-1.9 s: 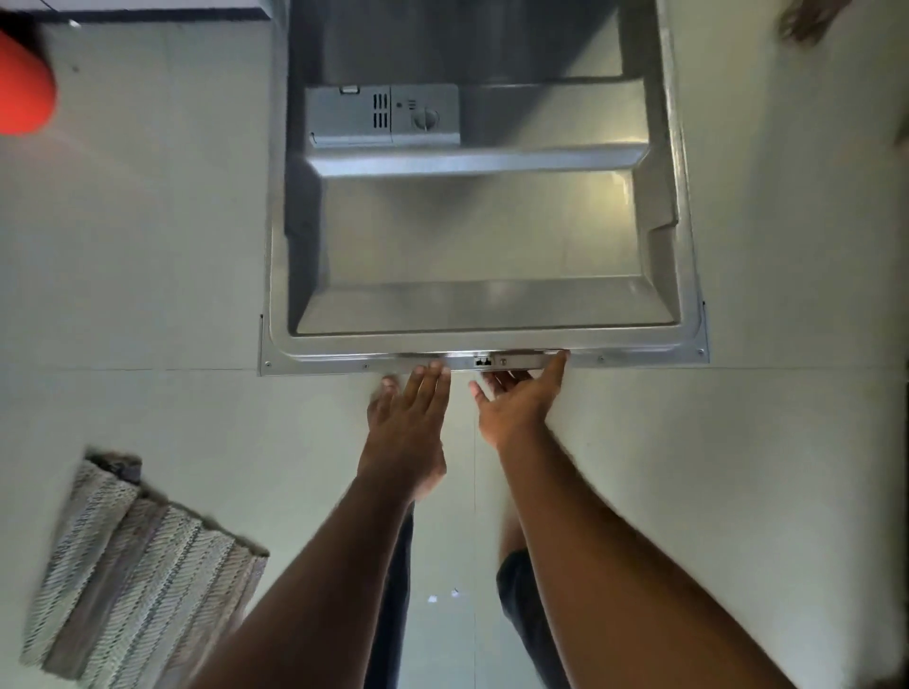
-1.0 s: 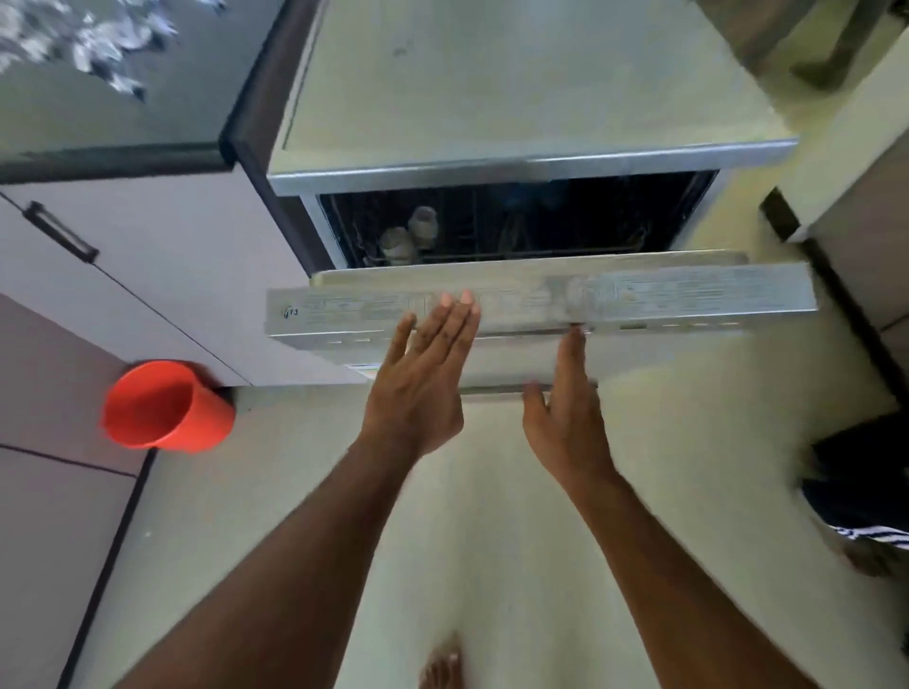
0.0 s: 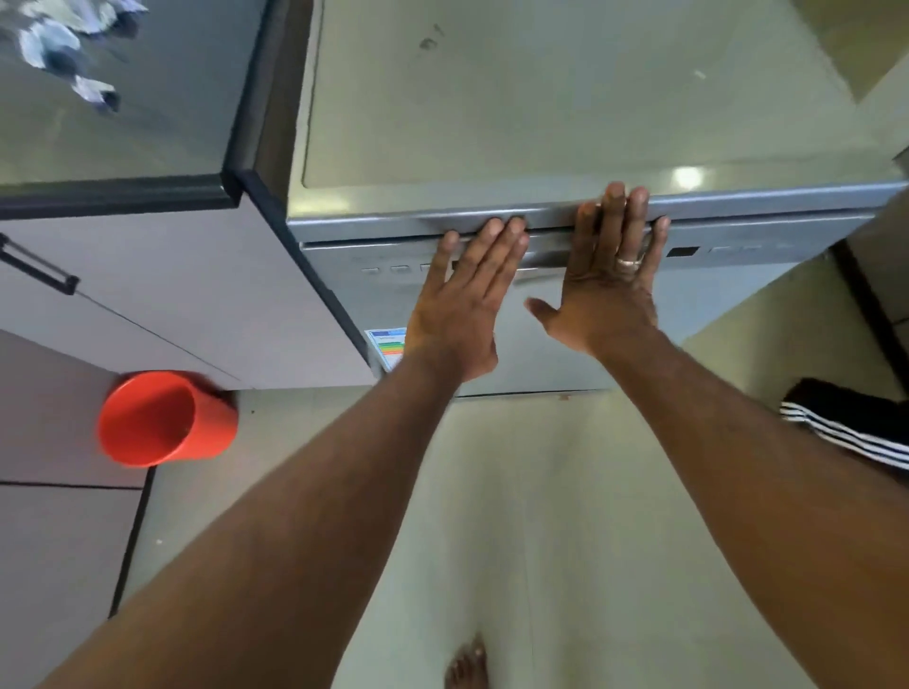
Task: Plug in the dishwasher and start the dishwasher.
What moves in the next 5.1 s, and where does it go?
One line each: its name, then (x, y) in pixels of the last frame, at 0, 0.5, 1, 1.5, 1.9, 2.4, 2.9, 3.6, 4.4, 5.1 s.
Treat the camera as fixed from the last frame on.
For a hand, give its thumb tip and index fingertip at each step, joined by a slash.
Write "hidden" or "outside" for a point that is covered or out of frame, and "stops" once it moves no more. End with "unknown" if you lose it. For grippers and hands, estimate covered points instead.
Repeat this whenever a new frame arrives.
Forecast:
left hand: (487, 328)/(515, 234) (250, 288)/(213, 176) outside outside outside outside outside outside outside (272, 223)/(289, 212)
right hand: (528, 296)/(605, 196) (369, 301)/(342, 195) (30, 243)/outside outside outside outside outside outside outside (397, 176)/(385, 153)

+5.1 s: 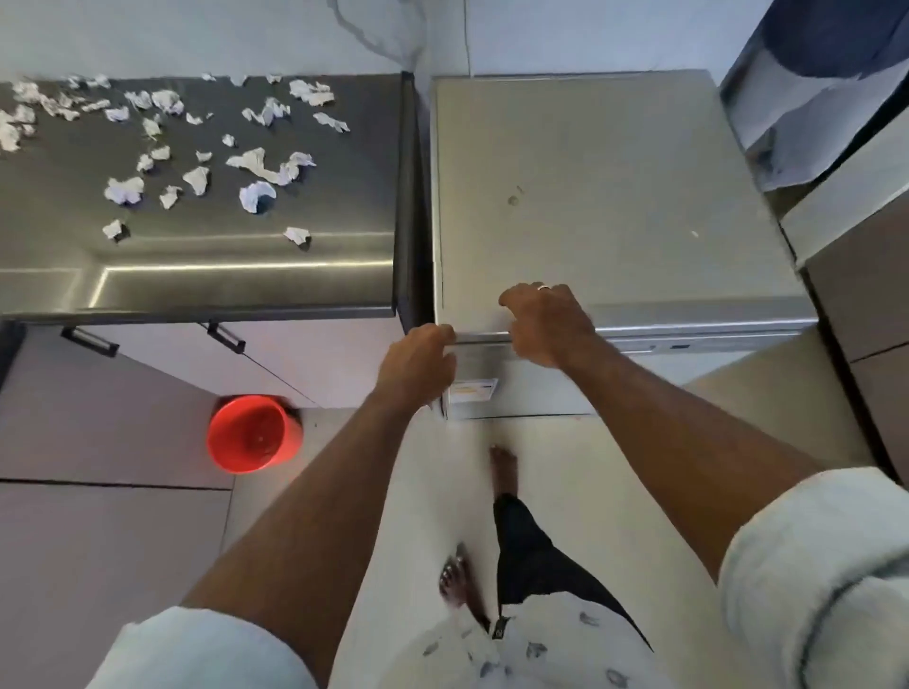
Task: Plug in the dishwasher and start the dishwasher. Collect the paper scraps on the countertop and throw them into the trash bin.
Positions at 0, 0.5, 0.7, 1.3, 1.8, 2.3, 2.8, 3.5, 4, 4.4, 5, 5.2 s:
left hand: (449, 355)/(452, 343) (469, 403)/(444, 373) (474, 388)/(437, 332) (474, 373)/(447, 325) (476, 368)/(446, 325) (475, 365)/(446, 324) (473, 364)/(444, 327) (465, 368)/(448, 326) stops
right hand: (519, 328)/(508, 309) (562, 374)/(539, 309) (562, 372)/(540, 311) (556, 368)/(547, 302) (558, 375)/(559, 307) (585, 355)/(571, 315) (580, 374)/(570, 315) (578, 384)/(569, 317) (576, 388)/(569, 317) (575, 389)/(569, 318) (574, 394)/(570, 319) (577, 401)/(571, 319)

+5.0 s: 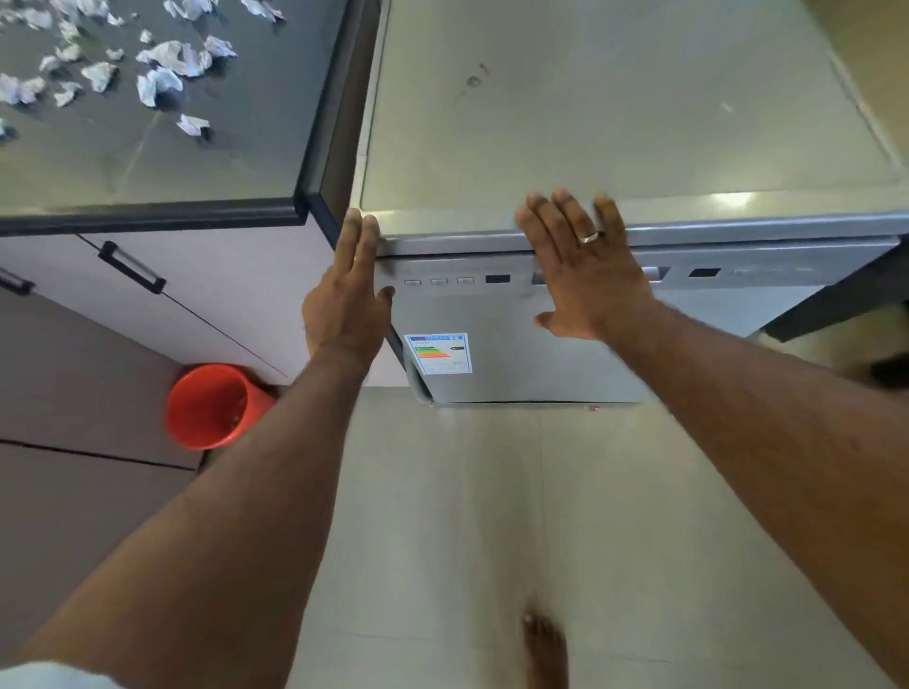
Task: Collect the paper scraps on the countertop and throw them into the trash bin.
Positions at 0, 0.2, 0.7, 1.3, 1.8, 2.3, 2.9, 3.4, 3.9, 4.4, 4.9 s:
small white paper scrap: (193, 125) (193, 125) (193, 125) (193, 125) (199, 94) (17, 124) (40, 133) hidden hidden hidden hidden
curled white paper scrap: (158, 87) (158, 87) (158, 87) (158, 87) (158, 87) (158, 87) (66, 82) (64, 107) hidden hidden hidden
long white paper scrap: (187, 65) (187, 65) (187, 65) (187, 65) (187, 65) (187, 65) (187, 65) (179, 63) (62, 68) (74, 71) (74, 71)
crumpled white paper scrap: (219, 47) (219, 47) (219, 47) (219, 47) (219, 47) (219, 47) (219, 47) (219, 47) (219, 47) (213, 58) (54, 84)
triangular white paper scrap: (162, 54) (162, 54) (162, 54) (162, 54) (162, 54) (162, 54) (162, 54) (162, 54) (162, 54) (162, 54) (125, 35)
left hand: (388, 293)/(364, 218) (386, 288)/(368, 216) (365, 273)/(353, 196) (51, 150)/(36, 104) (37, 109)/(70, 123) (2, 97)/(8, 99) outside/(43, 109) (20, 63)/(50, 65) (9, 49)/(55, 59) (57, 55)/(67, 53) (41, 57)/(46, 50)
right hand: (547, 327)/(533, 209) (551, 335)/(536, 211) (489, 269)/(519, 215) (169, 131)/(173, 101) (198, 129)/(184, 131) (14, 55)/(8, 37) (37, 56)/(44, 64) (148, 34)/(141, 29) (0, 8)/(1, 3) (197, 51)/(198, 44) (54, 3)/outside

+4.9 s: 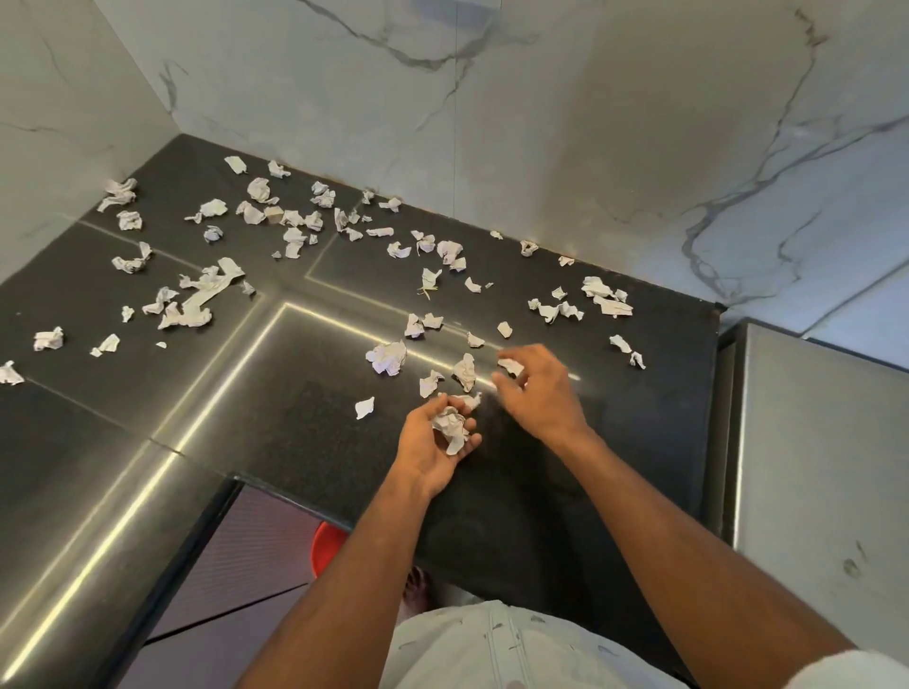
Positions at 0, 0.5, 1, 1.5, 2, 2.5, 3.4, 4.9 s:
long white paper scrap: (467, 401) (467, 401) (458, 406) (373, 441) hidden hidden hidden hidden
triangular white paper scrap: (510, 367) (474, 383) (413, 428) hidden hidden hidden hidden hidden
small flat paper scrap: (365, 408) (365, 408) (365, 408) (365, 408) (365, 408) (374, 386) hidden hidden
small white paper scrap: (429, 382) (429, 382) (429, 382) (429, 382) (429, 382) hidden hidden (371, 373)
handful of paper scraps: (452, 429) (421, 433) (409, 433) (370, 443) (318, 454) (344, 417) (339, 413) (356, 404)
left hand: (450, 399)/(464, 407) (400, 395)/(435, 407) (403, 406)/(419, 411) (354, 415)/(385, 424) (298, 410)/(314, 426) (324, 382)/(344, 396) (325, 376)/(338, 387) (335, 375)/(350, 388)
right hand: (492, 375)/(495, 354) (471, 383)/(470, 372) (477, 420)/(464, 407) (375, 449)/(377, 446) (358, 408)/(350, 389) (371, 386)/(364, 375) (395, 376)/(375, 362) (380, 383)/(377, 368)

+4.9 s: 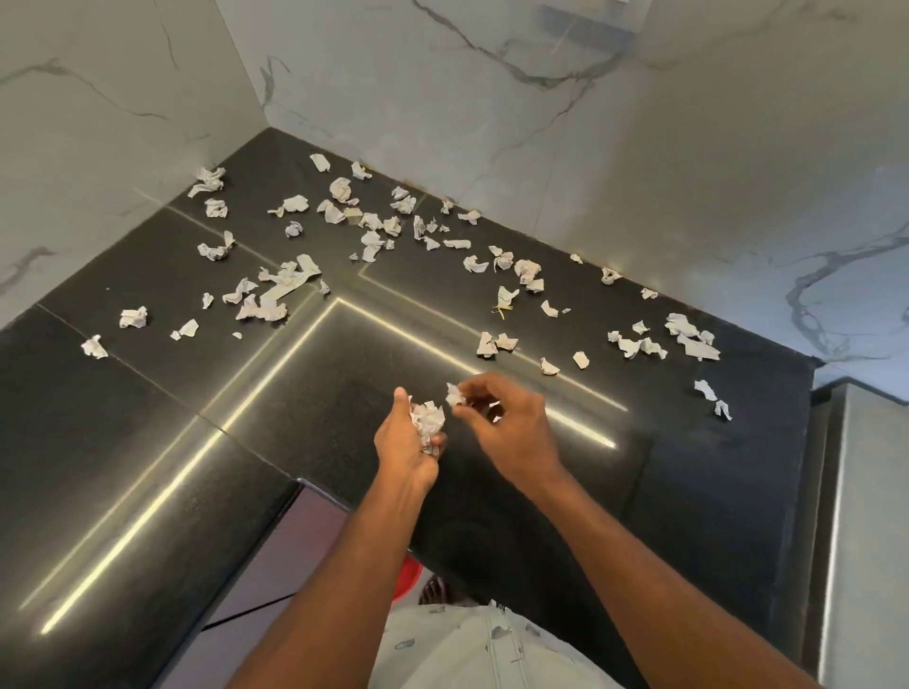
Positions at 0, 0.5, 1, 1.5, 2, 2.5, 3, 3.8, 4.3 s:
small white paper scrap: (454, 395) (470, 407) (483, 417) (456, 411) (429, 406) hidden hidden hidden hidden
small crumpled paper scrap: (506, 341) (506, 341) (506, 341) (506, 341) (506, 341) (506, 341) (506, 341) (492, 361) hidden
handful of paper scraps: (428, 420) (426, 422) (429, 418) (400, 421) (383, 414) (405, 394) (435, 376) (446, 366) (453, 377)
left hand: (409, 389)/(422, 403) (414, 392)/(422, 406) (413, 387)/(424, 399) (373, 393)/(398, 400) (358, 385)/(374, 395) (384, 366)/(400, 377) (419, 346)/(434, 363) (428, 334)/(444, 346) (434, 347)/(458, 358)
right hand: (465, 407)/(464, 391) (465, 434)/(456, 428) (493, 417)/(486, 416) (405, 448)/(422, 432) (428, 411)/(430, 404) (432, 389)/(430, 393) (452, 401)/(470, 384) (495, 362)/(488, 351) (447, 401)/(471, 383)

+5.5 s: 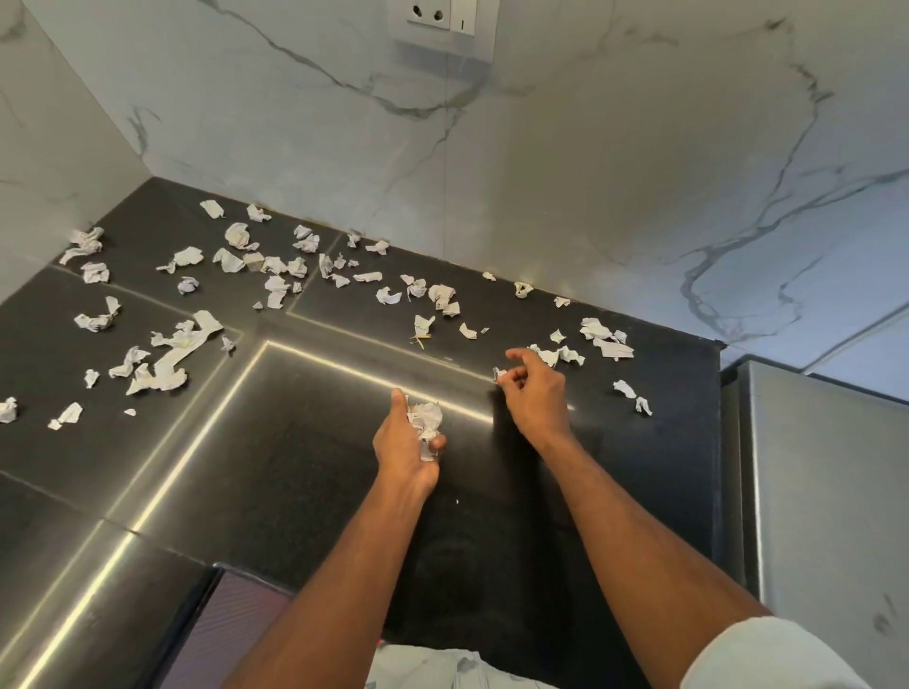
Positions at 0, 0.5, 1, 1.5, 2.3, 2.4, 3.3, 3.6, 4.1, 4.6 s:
tiny white paper scrap: (500, 375) (494, 401) hidden hidden hidden hidden hidden hidden hidden hidden
narrow twisted paper scrap: (632, 396) (632, 396) (632, 396) (632, 395) (604, 458) (577, 487) hidden hidden hidden hidden
handful of paper scraps: (425, 423) (433, 428) (497, 442) (537, 452) (517, 523) (498, 549) outside outside (322, 658) (317, 637)
left hand: (406, 390)/(420, 403) (414, 396)/(429, 408) (472, 409)/(501, 434) (522, 417)/(531, 434) (496, 480)/(508, 497) (471, 510)/(484, 525) outside outside (295, 646)/(312, 637) (295, 649)/(312, 644)
right hand: (504, 377)/(506, 356) (495, 403)/(494, 399) (491, 482)/(520, 457) (647, 440)/(636, 407) (613, 470)/(616, 465) (577, 491)/(582, 487) outside outside (327, 642)/(327, 635) (340, 628)/(330, 627)

